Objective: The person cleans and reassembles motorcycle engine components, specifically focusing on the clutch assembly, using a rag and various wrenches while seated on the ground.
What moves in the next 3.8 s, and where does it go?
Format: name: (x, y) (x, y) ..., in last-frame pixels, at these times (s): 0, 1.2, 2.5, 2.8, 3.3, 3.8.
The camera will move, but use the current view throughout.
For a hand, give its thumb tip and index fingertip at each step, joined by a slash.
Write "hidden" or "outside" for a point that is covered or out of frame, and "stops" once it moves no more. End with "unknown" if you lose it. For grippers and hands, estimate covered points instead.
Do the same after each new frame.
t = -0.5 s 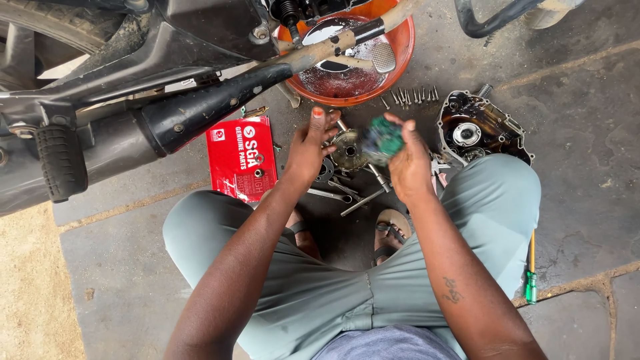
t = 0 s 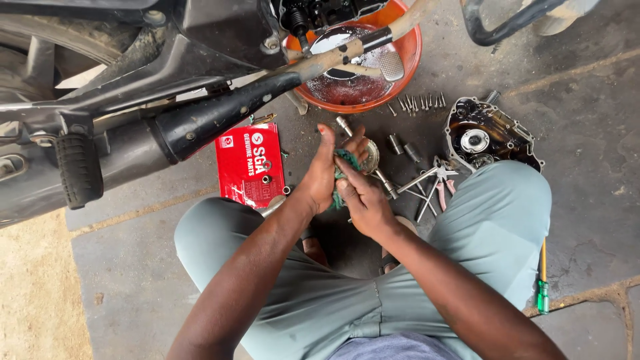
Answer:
green cleaning rag: (345, 170) (398, 158) (429, 143) (416, 123) (406, 55) (402, 50)
left hand: (317, 131)/(360, 132) (376, 149)/(379, 138) (338, 123)/(340, 117) (348, 116)/(344, 102) (327, 94)/(326, 82) (333, 88)/(330, 76)
right hand: (343, 181)/(340, 158) (416, 130)/(414, 129) (452, 118)/(445, 130) (435, 97)/(445, 82) outside/(410, 10) outside/(406, 7)

